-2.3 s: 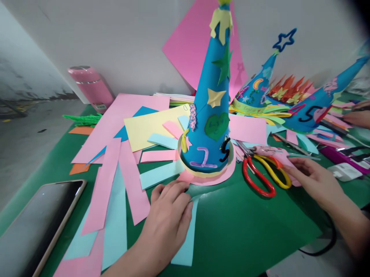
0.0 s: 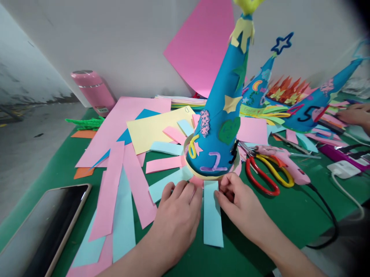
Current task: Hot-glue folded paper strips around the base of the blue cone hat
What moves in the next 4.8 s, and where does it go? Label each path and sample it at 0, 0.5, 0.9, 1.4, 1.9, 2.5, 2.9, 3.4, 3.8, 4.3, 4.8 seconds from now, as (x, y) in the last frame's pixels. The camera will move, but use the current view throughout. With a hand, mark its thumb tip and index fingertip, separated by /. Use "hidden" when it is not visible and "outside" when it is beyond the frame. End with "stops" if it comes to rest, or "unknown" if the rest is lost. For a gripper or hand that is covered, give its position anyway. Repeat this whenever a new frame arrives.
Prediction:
left hand: (195, 202)/(203, 189) (194, 204)/(208, 189) (195, 203)/(208, 189) (195, 204)/(208, 188) (195, 204)/(208, 187) (198, 204)/(208, 189) (198, 204)/(209, 190) (207, 202)/(208, 187) stops
right hand: (220, 192)/(223, 191) (219, 191)/(221, 187) (217, 191)/(221, 187) (219, 189)/(222, 184) (221, 198)/(209, 188) (222, 198)/(209, 186) (222, 197)/(211, 188) (221, 197)/(209, 186) (221, 198)/(209, 185) (222, 197)/(210, 188) (224, 198)/(211, 189)

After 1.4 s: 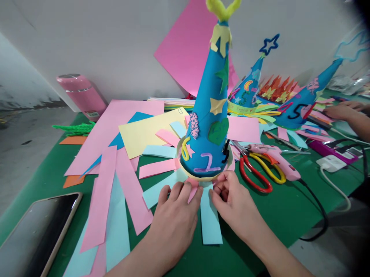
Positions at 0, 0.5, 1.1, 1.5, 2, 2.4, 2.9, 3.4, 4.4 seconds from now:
left hand: (190, 206)/(203, 190) (190, 206)/(203, 189) (193, 206)/(203, 190) (193, 206)/(203, 191) (202, 204)/(203, 189) stops
right hand: (214, 190)/(217, 185) (215, 199)/(204, 189) (216, 198)/(204, 188) (216, 198)/(205, 189) (216, 198)/(204, 187) (216, 199)/(203, 187) (216, 198)/(204, 190) (218, 199)/(206, 191) (218, 198)/(206, 188)

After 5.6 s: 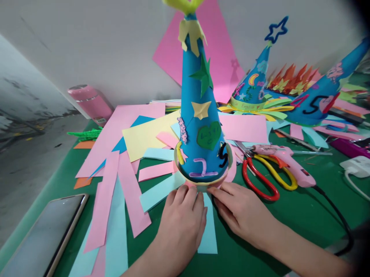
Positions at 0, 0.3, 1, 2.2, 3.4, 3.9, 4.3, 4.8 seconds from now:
blue cone hat with yellow star topper: (199, 117) (199, 117) (199, 117) (199, 117) (216, 40) (194, 120) (188, 124) (188, 124)
folded light blue paper strip: (209, 223) (209, 224) (209, 223) (208, 233) (121, 185) (148, 177) (149, 181) (149, 181)
left hand: (204, 207)/(205, 197) (204, 206)/(205, 196) (204, 205)/(206, 193) (181, 261)/(191, 246) outside outside/(142, 274) (146, 266)/(151, 257) (140, 235)/(136, 215)
right hand: (217, 201)/(207, 194) (217, 202)/(206, 191) (217, 202)/(205, 191) (244, 183)/(244, 158) (193, 76)/outside (174, 130)/(210, 88) (188, 143)/(220, 90) (211, 208)/(207, 183)

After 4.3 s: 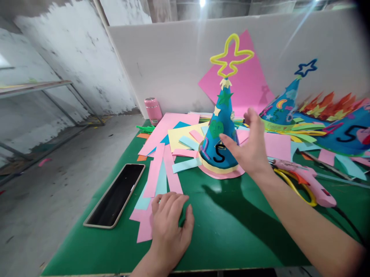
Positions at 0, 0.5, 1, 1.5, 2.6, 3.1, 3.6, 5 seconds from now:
pink paper strip: (172, 174) (173, 175) (170, 164) (133, 171) (222, 207) (227, 200) (211, 180) (220, 202)
left hand: (185, 205)/(189, 200) (178, 193)/(174, 183) (172, 188)/(175, 188) (149, 166)/(151, 167) (205, 174)/(213, 170) (219, 205)/(233, 189) (213, 177)/(221, 174) (216, 181)/(217, 194)
right hand: (222, 138)/(247, 110) (230, 185)/(231, 164) (226, 188)/(222, 168) (226, 192)/(223, 170) (213, 181)/(223, 194) (222, 171)/(221, 178) (229, 163)/(221, 172) (214, 179)/(220, 184)

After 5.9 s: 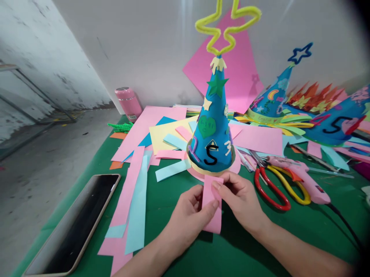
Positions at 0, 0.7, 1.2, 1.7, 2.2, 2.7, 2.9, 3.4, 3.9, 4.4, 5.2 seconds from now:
pink paper strip: (212, 205) (210, 209) (220, 191) (220, 189) (222, 187) (228, 187) (228, 185) (225, 186) (218, 180) (228, 220) (216, 215)
left hand: (222, 200)/(220, 199) (219, 200)/(217, 206) (219, 199)/(216, 214) (220, 201)/(216, 214) (217, 199)/(213, 215) (216, 202)/(217, 216) (214, 198)/(217, 218) (219, 201)/(220, 214) (208, 193)/(204, 207) (203, 211)/(201, 223) (204, 189)/(196, 205)
right hand: (215, 183)/(220, 192) (212, 185)/(215, 191) (228, 173)/(232, 182) (231, 170)/(235, 181) (237, 170)/(238, 177) (242, 171)/(244, 177) (242, 170)/(245, 176) (239, 167)/(241, 175) (235, 167)/(238, 175) (251, 164)/(242, 169) (211, 191)/(221, 203)

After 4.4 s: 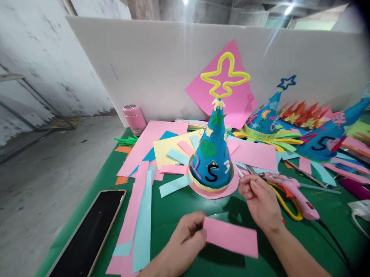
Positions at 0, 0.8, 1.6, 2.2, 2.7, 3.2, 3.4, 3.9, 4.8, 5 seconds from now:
pink paper strip: (230, 237) (219, 232) (221, 239) (215, 240) (218, 230) (216, 229) (218, 207) (210, 228) (212, 236) (212, 236)
left hand: (208, 229)/(206, 240) (207, 207)/(201, 223) (212, 207)/(211, 215) (207, 205)/(202, 218) (216, 214)/(210, 221) (216, 214)/(210, 222) (209, 207)/(210, 208) (209, 210)/(211, 217) (213, 215)/(210, 226) (212, 214)/(206, 228)
right hand: (249, 184)/(242, 188) (214, 208)/(223, 220) (213, 201)/(219, 211) (211, 207)/(217, 218) (216, 197)/(220, 207) (217, 198)/(217, 206) (230, 196)/(229, 199) (227, 272)/(214, 250) (225, 213)/(224, 217) (255, 201)/(252, 197)

